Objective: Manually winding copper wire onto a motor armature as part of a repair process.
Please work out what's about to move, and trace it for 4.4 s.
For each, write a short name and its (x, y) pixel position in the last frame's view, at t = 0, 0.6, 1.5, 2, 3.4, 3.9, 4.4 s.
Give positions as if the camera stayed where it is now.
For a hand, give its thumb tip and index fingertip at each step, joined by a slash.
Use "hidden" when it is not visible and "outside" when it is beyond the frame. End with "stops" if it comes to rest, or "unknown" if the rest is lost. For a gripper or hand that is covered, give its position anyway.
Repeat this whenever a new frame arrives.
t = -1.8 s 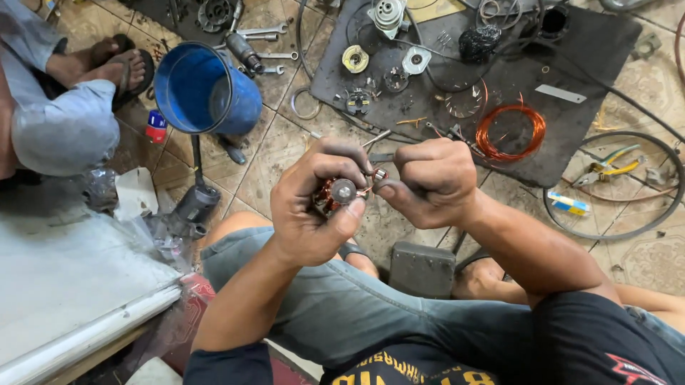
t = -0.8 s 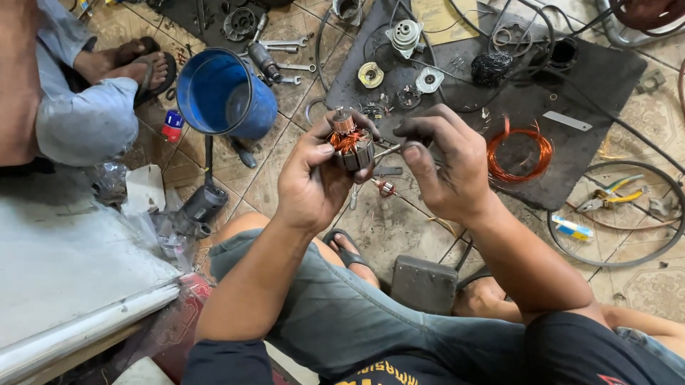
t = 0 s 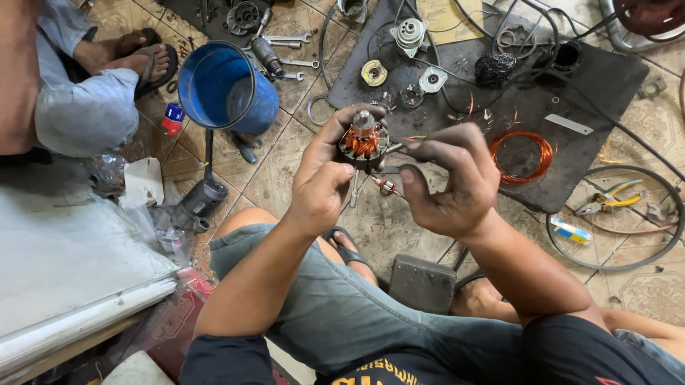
motor armature with copper windings: (364, 139) (365, 133) (392, 169) (390, 177) (359, 154) (370, 153) (412, 188)
left hand: (357, 171)/(376, 110) (403, 160)/(370, 104) (402, 205)/(389, 124) (394, 208)/(389, 146) (374, 178)/(371, 128) (383, 177)/(378, 127) (418, 210)/(400, 151)
right hand: (403, 165)/(411, 145) (378, 167)/(388, 123) (405, 199)/(401, 140) (411, 188)/(405, 133) (470, 107)/(461, 86) (521, 171)/(523, 164) (474, 173)/(473, 169)

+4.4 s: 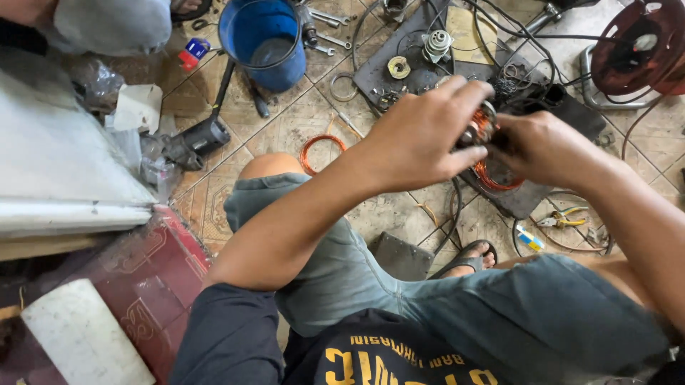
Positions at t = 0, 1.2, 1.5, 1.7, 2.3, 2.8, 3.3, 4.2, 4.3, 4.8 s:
motor armature with copper windings: (478, 127) (452, 76) (426, 73) (408, 71) (460, 74) (466, 77) (482, 91) (466, 81) (454, 86) (435, 97)
left hand: (475, 150)/(481, 89) (478, 97)/(468, 66) (449, 95)/(442, 59) (442, 86)/(426, 55) (476, 98)/(475, 59) (484, 103)/(478, 59) (493, 120)/(510, 60) (484, 103)/(486, 55) (475, 109)/(469, 74) (459, 111)/(453, 85)
right hand: (496, 152)/(497, 148) (504, 161)/(512, 159) (469, 166)/(477, 163) (478, 167)/(487, 158) (479, 157)/(487, 154) (530, 108)/(528, 93) (559, 68)/(562, 28) (499, 79)/(488, 64) (482, 92)/(473, 77) (455, 107)/(450, 92)

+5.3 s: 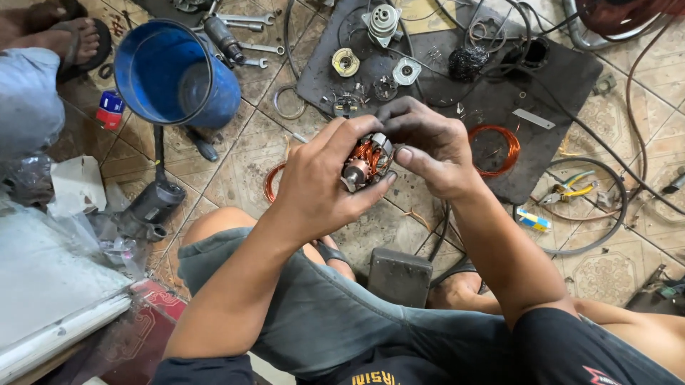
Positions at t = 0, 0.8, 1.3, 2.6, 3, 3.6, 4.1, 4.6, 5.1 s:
motor armature with copper windings: (367, 160) (373, 153) (377, 155) (278, 107) (341, 172) (376, 156) (382, 114) (308, 93) (346, 169)
left hand: (393, 184)/(381, 127) (385, 179)/(391, 118) (398, 183)/(388, 125) (322, 114)/(285, 83) (347, 190)/(375, 136) (382, 163)/(386, 89) (410, 159)/(380, 111) (333, 138)/(301, 60) (332, 199)/(373, 143)
right hand: (396, 156)/(379, 136) (401, 129)/(377, 122) (405, 122)/(406, 133) (405, 109)/(394, 86) (411, 107)/(400, 80) (400, 190)/(384, 124) (389, 143)/(423, 107) (438, 161)/(435, 125) (406, 163)/(385, 96)

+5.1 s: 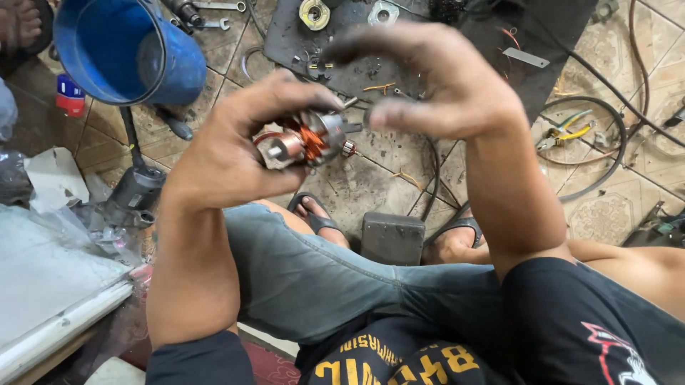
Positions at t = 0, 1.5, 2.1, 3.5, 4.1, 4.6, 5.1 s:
motor armature with copper windings: (307, 140) (344, 89) (326, 115) (336, 109) (342, 121) (349, 121) (348, 119)
left hand: (300, 174)/(331, 107) (352, 139)/(336, 46) (345, 133)/(319, 58) (344, 145)/(326, 65) (349, 138)/(334, 72) (362, 148)/(342, 77) (370, 143)/(342, 75)
right hand: (370, 125)/(337, 51) (359, 128)/(367, 53) (353, 125)/(334, 82) (375, 91)/(350, 67) (378, 107)/(357, 79) (377, 98)/(360, 80) (371, 89)/(358, 74)

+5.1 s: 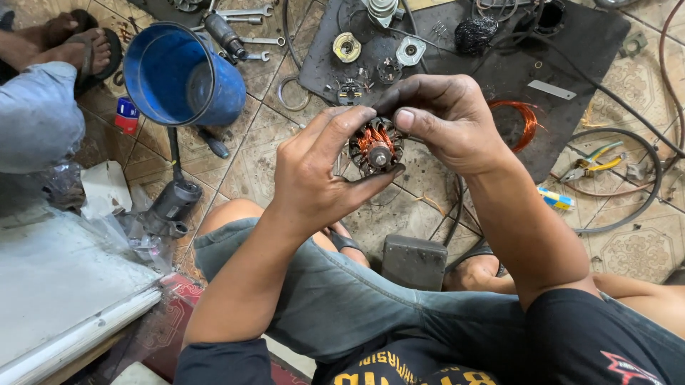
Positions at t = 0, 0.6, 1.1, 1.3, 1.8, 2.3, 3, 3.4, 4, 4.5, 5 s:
motor armature with copper windings: (376, 147) (377, 151) (378, 153) (378, 155) (378, 157) (360, 156) (347, 156) (344, 180) (317, 159) (361, 116) (368, 164)
left hand: (395, 170)/(373, 108) (400, 173)/(378, 111) (396, 174)/(379, 117) (395, 174)/(379, 120) (390, 178)/(378, 123) (379, 182)/(377, 115) (352, 181)/(373, 130) (358, 194)/(363, 141) (314, 170)/(329, 126) (339, 174)/(349, 83) (380, 218)/(379, 129)
right hand: (399, 119)/(387, 105) (398, 122)/(386, 106) (400, 123)/(387, 107) (400, 125)/(387, 107) (398, 129)/(385, 105) (384, 133)/(399, 129) (381, 139)/(402, 140) (378, 160)/(388, 152) (365, 172)/(362, 160) (386, 142)/(392, 117) (411, 175)/(406, 141)

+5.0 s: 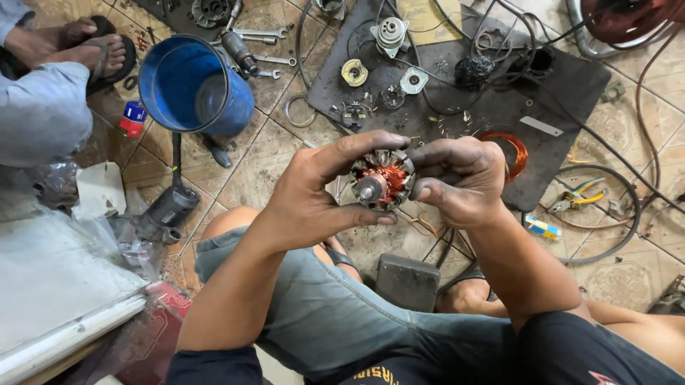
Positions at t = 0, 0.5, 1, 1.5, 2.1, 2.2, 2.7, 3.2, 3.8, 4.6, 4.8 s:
motor armature with copper windings: (381, 179) (367, 154) (367, 150) (355, 135) (352, 141) (353, 141) (353, 147) (356, 148) (365, 140) (366, 156) (364, 156)
left hand: (390, 230)/(397, 146) (372, 197)/(371, 110) (374, 193)/(374, 113) (375, 181)/(353, 99) (377, 184)/(349, 100) (380, 184)/(350, 101) (378, 181)/(352, 106) (377, 182)/(353, 110) (373, 170)/(357, 104) (398, 173)/(389, 127) (403, 167)/(385, 134)
right hand: (420, 192)/(416, 161) (395, 175)/(398, 146) (400, 169)/(402, 144) (394, 168)/(393, 155) (398, 178)/(393, 164) (397, 179)/(395, 165) (401, 186)/(394, 173) (408, 182)/(401, 171) (412, 184)/(405, 171) (387, 165)/(381, 169) (384, 170)/(383, 175)

